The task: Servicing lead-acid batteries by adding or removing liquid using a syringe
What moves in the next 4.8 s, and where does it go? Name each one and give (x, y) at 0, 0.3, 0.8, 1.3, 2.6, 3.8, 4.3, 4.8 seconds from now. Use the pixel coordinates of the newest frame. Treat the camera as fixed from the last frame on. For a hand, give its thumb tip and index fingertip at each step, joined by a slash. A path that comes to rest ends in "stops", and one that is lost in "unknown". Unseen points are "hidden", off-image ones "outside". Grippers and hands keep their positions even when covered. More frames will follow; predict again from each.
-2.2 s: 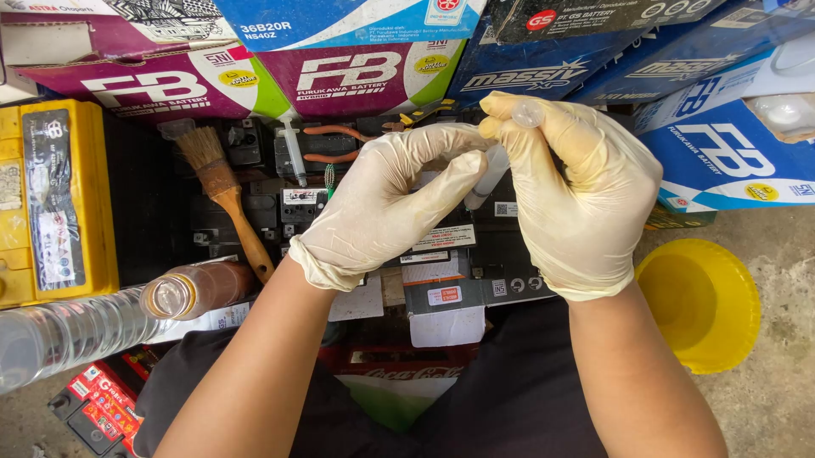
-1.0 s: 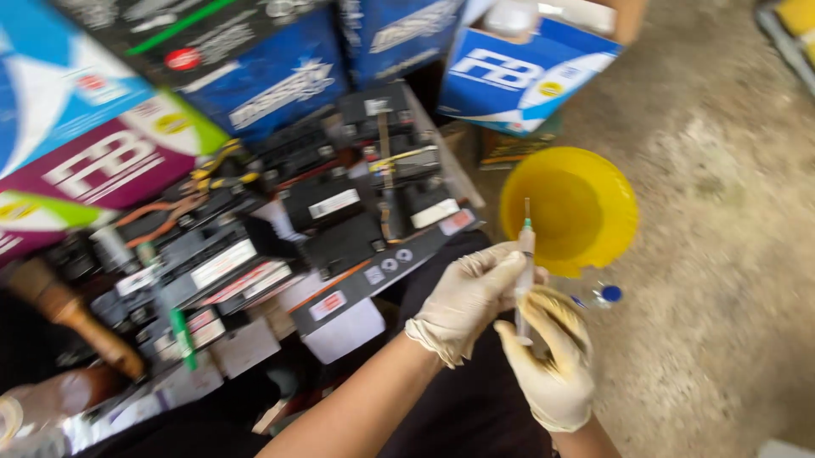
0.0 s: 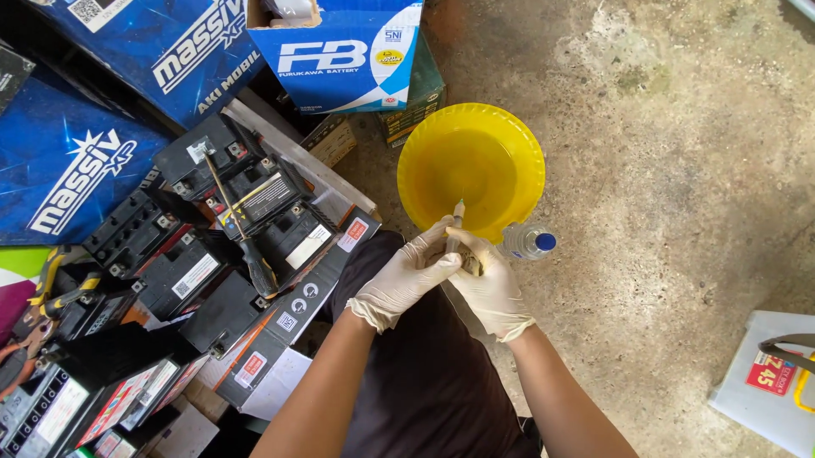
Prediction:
large clear plastic syringe with needle: (458, 234) (460, 232) (458, 233) (369, 293) outside outside outside outside
left hand: (465, 256)/(458, 210) (463, 246)/(459, 221) (465, 237)/(459, 225) (353, 305)/(354, 271) outside outside outside outside
right hand: (443, 260)/(452, 225) (446, 249)/(449, 226) (449, 242)/(448, 231) (396, 292)/(392, 283) outside outside outside outside

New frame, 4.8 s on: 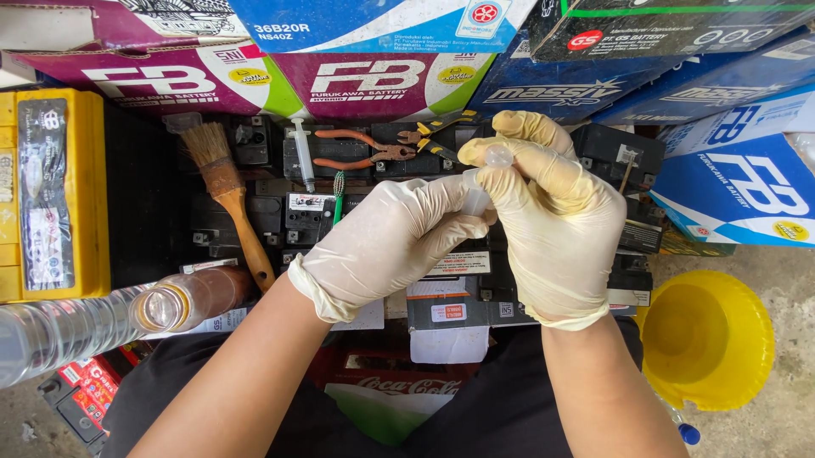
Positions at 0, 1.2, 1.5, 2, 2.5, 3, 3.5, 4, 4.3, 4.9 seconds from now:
right hand: (485, 160)/(480, 146) (494, 158)/(498, 142) (495, 160)/(489, 152) (495, 160)/(488, 158) (500, 155)/(475, 157) (499, 154)/(476, 158) (499, 157)/(476, 157) (498, 159)/(475, 159) (500, 165)/(474, 166) (514, 156)/(493, 149)

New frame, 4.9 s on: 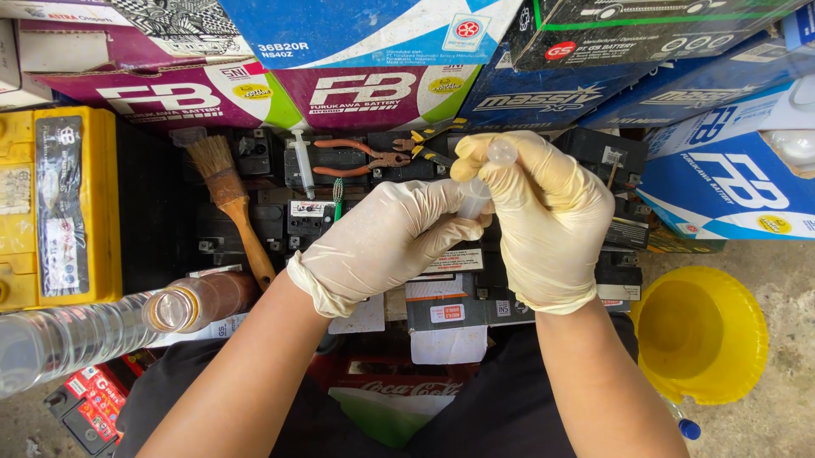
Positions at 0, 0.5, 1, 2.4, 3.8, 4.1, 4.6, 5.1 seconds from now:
large clear plastic syringe with needle: (478, 192) (485, 188) (483, 188) outside (236, 436) (239, 420) (230, 402) (220, 398)
left hand: (477, 230)/(495, 213) (477, 234)/(498, 213) (477, 234)/(504, 200) outside (186, 381)/(228, 354) (189, 372)/(232, 344) (179, 372)/(227, 341) (180, 369)/(226, 341)
right hand: (496, 155)/(477, 150) (506, 144)/(490, 134) (505, 141)/(486, 127) outside outside/(236, 408) outside/(248, 394) outside/(250, 386) (243, 454)/(238, 395)

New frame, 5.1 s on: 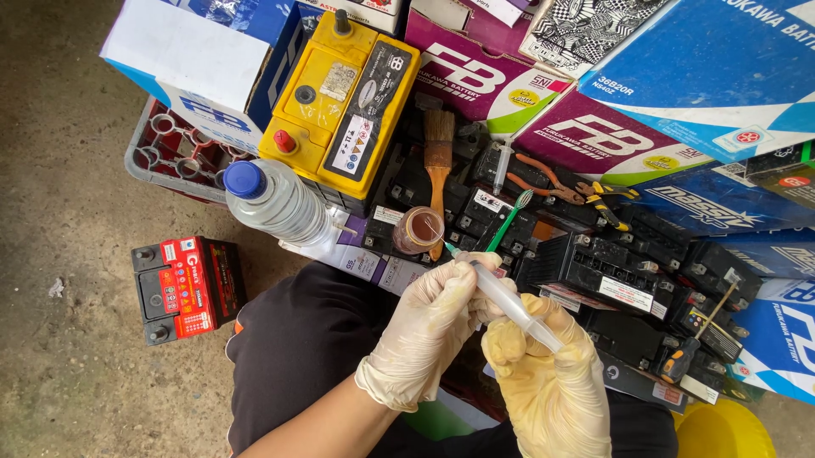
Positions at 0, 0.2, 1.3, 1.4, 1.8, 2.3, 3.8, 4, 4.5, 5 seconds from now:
large clear plastic syringe with needle: (508, 303) (503, 298) (805, 326) (799, 311) (763, 287) (762, 282) (717, 253) (719, 248) stops
left hand: (472, 269)/(500, 265) (470, 269)/(499, 267) (673, 346)/(684, 336) (702, 304)/(711, 291) (730, 215)/(723, 211) (735, 217)/(730, 217) (708, 276)/(702, 275) (703, 272)/(694, 278) (714, 271)/(727, 257) (705, 275)/(712, 270)
right hand: (566, 345)/(528, 307) (553, 333)/(525, 322) outside outside (770, 287)/(800, 264) (769, 282)/(803, 261) (728, 242)/(730, 236) (732, 236)/(735, 231) (730, 230)/(717, 217) (747, 227)/(717, 219)

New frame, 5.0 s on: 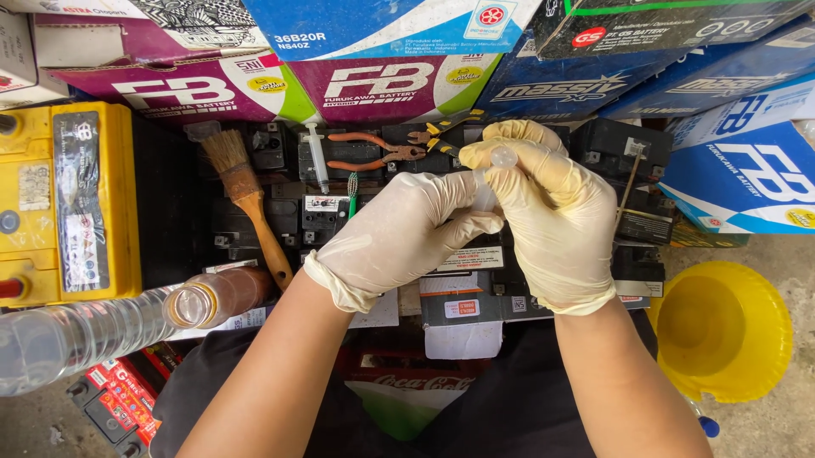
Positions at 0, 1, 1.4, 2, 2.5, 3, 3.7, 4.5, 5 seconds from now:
large clear plastic syringe with needle: (489, 186) (492, 201) (500, 199) (504, 194) (622, 253) (450, 445) outside (240, 399) (295, 377)
left hand: (498, 225)/(506, 213) (493, 236)/(501, 227) (500, 235)/(518, 212) (502, 240)/(518, 211) (443, 317)/(445, 240) (361, 425)/(405, 370) (225, 408)/(259, 371) (205, 373)/(248, 335) (242, 367)/(288, 325)
right hand: (497, 156)/(474, 156) (494, 185)/(486, 175) (505, 172)/(497, 158) (511, 171)/(516, 158) (725, 234)/(721, 222) outside outside outside/(246, 412) outside/(332, 325)

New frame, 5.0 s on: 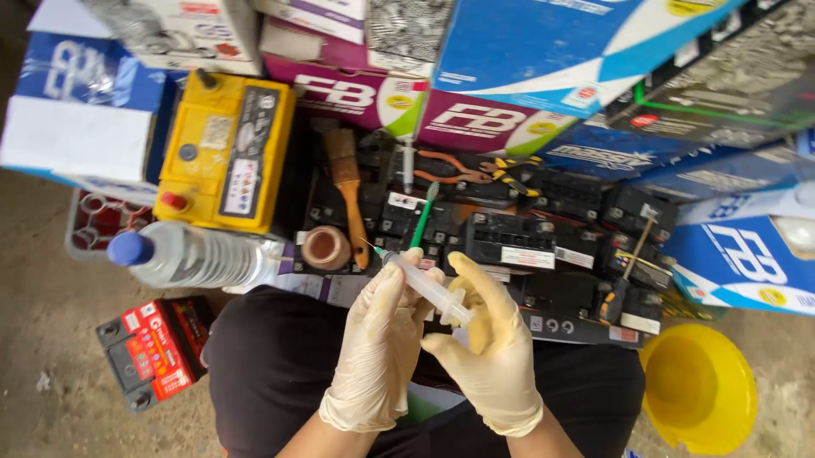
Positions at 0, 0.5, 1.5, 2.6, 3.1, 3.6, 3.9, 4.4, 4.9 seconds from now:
large clear plastic syringe with needle: (427, 286) (664, 253) (607, 224) (596, 219) (598, 219) (597, 222) (598, 223) (590, 215) (593, 207)
left hand: (393, 271)/(420, 254) (538, 240)/(543, 227) (593, 233)/(614, 215) (585, 238)/(596, 226) (589, 240)/(595, 228) (590, 240)/(602, 228) (590, 242)/(601, 231) (583, 237)/(596, 220) (587, 234)/(600, 218)
right hand: (424, 341)/(455, 258) (672, 255)/(718, 232) (607, 223)/(618, 220) (607, 212)/(603, 212) (612, 214)/(608, 208) (611, 215)/(594, 209) (610, 219)/(601, 214) (599, 208)/(594, 204) (603, 198)/(590, 189)

